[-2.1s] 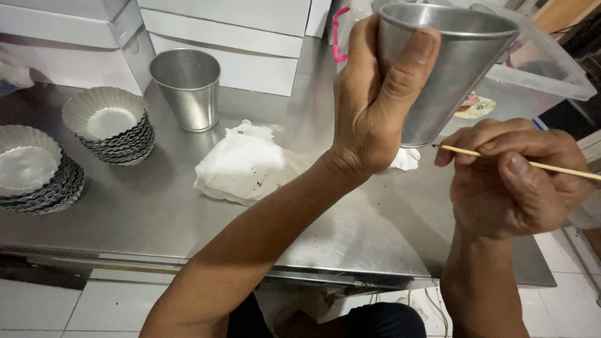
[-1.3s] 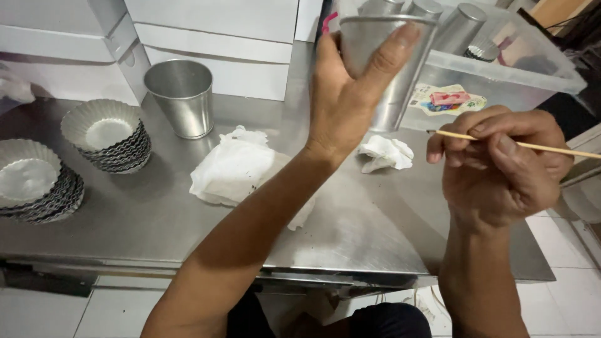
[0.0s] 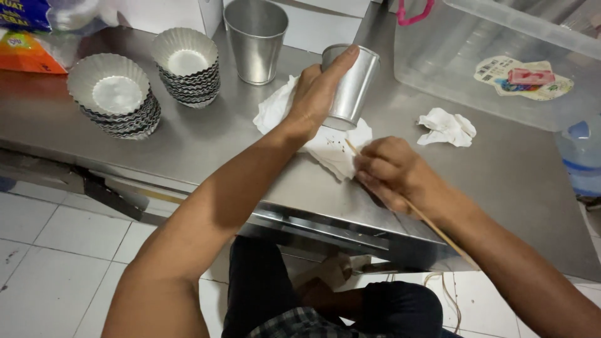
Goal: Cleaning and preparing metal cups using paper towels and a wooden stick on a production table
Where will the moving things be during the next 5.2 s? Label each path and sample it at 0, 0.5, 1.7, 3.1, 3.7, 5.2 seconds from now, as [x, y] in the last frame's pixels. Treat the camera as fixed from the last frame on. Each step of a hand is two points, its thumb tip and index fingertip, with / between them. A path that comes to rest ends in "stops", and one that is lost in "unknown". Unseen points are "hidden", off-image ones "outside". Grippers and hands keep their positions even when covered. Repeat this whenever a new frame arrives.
tall metal cup: [348, 86] [358, 60] [462, 58] [468, 62] [470, 89] [459, 92]
thin wooden stick: [415, 208] [585, 169] [539, 133] [559, 126] [587, 134] outside
left hand: [352, 51]/[354, 80] [363, 17]/[361, 39] [430, 17]/[446, 2] [436, 11]/[457, 31] [451, 29]/[466, 61] [430, 32]/[466, 40]
right hand: [366, 176]/[361, 160] [566, 149]/[521, 143] [514, 132]/[500, 121] [550, 125]/[528, 117] [570, 116]/[569, 91] [576, 115]/[574, 94]

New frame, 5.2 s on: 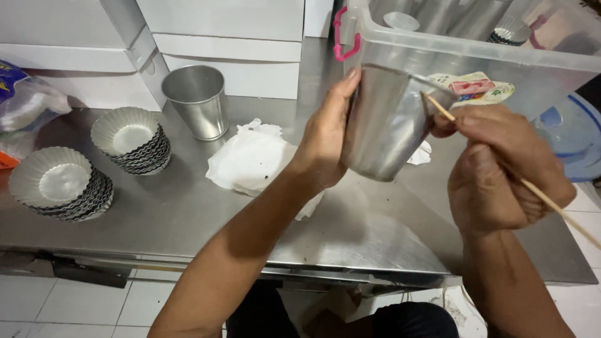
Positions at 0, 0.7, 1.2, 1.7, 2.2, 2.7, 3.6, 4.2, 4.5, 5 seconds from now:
tall metal cup: [390, 122] [384, 117] [368, 101] [393, 103] [396, 114] [403, 132] [398, 134] [392, 132] [372, 108] [312, 89]
thin wooden stick: [516, 176] [518, 174] [444, 202] [417, 154] [494, 174] [506, 171] [510, 185] [486, 200] [520, 148] [349, 157]
left hand: [344, 76]/[387, 73] [380, 99]/[389, 80] [364, 85]/[372, 66] [381, 96]/[397, 80] [349, 81]/[364, 72] [386, 103]/[395, 98] [425, 158]/[388, 89] [417, 155]/[359, 86] [387, 135]/[336, 68] [321, 64]/[321, 66]
right hand: [480, 142]/[474, 121] [486, 143]/[481, 117] [425, 189]/[413, 179] [442, 167]/[427, 156] [476, 150]/[467, 132] [486, 144]/[482, 125] [487, 158]/[475, 138] [438, 149]/[438, 141] [488, 135]/[472, 122] [410, 129]/[411, 119]

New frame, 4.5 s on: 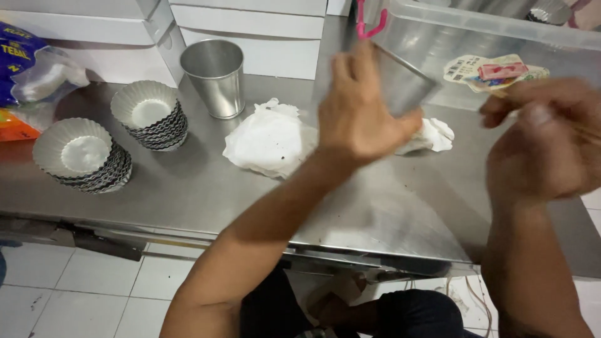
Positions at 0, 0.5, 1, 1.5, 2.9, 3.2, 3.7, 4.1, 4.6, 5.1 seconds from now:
tall metal cup: [398, 84] [336, 63] [315, 140] [399, 82] [398, 156] [399, 148] [395, 122] [397, 121] [393, 128] [384, 136]
thin wooden stick: [568, 122] [384, 171] stops
small crumpled paper towel: [428, 135] [428, 135] [442, 119] [511, 96] [561, 86] [481, 96] [460, 148] [452, 158] hidden hidden
left hand: [411, 114]/[363, 40] [348, 35]/[346, 39] [290, 140]/[306, 114] [408, 71]/[399, 56] [404, 103]/[411, 108] [407, 98]/[410, 109] [391, 80]/[396, 92] [392, 79]/[397, 89] [392, 82]/[392, 92] [391, 89]/[386, 98]
right hand: [527, 112]/[509, 98] [433, 111]/[435, 100] [441, 113]/[436, 100] [441, 91]/[455, 88] [516, 101]/[512, 77] [455, 124]/[432, 101] [464, 126]/[432, 114] [452, 144]/[424, 109] [404, 181]/[405, 157] [382, 186]/[367, 164]

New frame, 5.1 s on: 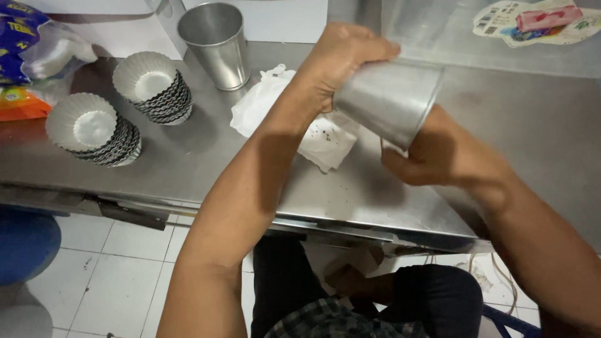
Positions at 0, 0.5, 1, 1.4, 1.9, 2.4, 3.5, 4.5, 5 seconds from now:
tall metal cup: [390, 101] [397, 102] [420, 90] [428, 85] [397, 99] [392, 102] [442, 110] [438, 138] [428, 138]
left hand: [396, 46]/[392, 58] [408, 35]/[403, 59] [401, 36]/[419, 32] [401, 29]/[411, 43] [392, 40]/[398, 60] [391, 34]/[395, 63] [409, 85]/[406, 105] [406, 96]/[416, 90] [400, 91]/[398, 88]
right hand: [385, 157]/[370, 133] [380, 141]/[361, 106] [395, 124]/[396, 74] [412, 144]/[407, 100] [373, 144]/[369, 113] [371, 144]/[364, 112] [424, 174]/[417, 143] [418, 180]/[411, 136] [419, 182]/[409, 130]

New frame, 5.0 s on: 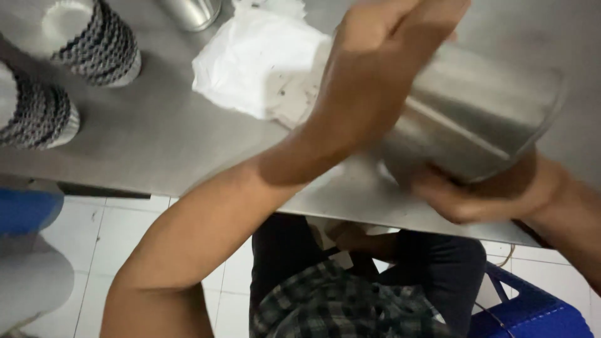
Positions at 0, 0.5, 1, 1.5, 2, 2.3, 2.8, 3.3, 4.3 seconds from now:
tall metal cup: [474, 111] [454, 88] [520, 65] [524, 89] [498, 87] [516, 58] [520, 79] [456, 69] [583, 33]
left hand: [443, 34]/[438, 27] outside/[452, 19] outside [475, 43]/[475, 7] outside/[455, 28] outside [474, 8]/[476, 16] outside/[435, 9] [584, 58]/outside
right hand: [447, 167]/[443, 93] [434, 144]/[450, 75] [461, 146]/[476, 79] [479, 138]/[486, 67] [461, 165]/[460, 101] [456, 130]/[462, 96] [483, 109]/[467, 111] [420, 146]/[425, 100] outside

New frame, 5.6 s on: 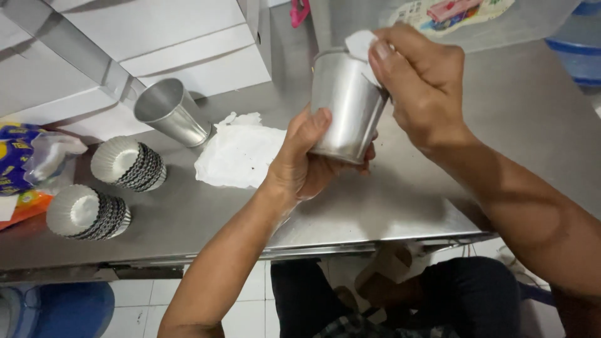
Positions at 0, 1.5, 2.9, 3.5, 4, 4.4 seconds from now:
tall metal cup: [346, 105] [351, 124] [338, 118] [329, 117] [338, 107] [344, 119]
small crumpled paper towel: [364, 52] [359, 91] [395, 83] [358, 91] [376, 83] [351, 85]
left hand: [321, 110]/[366, 111] [372, 162]/[357, 107] [294, 87]/[338, 83] [361, 137]/[319, 101] [358, 138]/[332, 78] [371, 153]/[341, 112]
right hand: [384, 43]/[367, 56] [373, 94]/[374, 111] [419, 57]/[382, 42] [361, 88]/[373, 112] [380, 80]/[379, 102] [361, 84]/[372, 107]

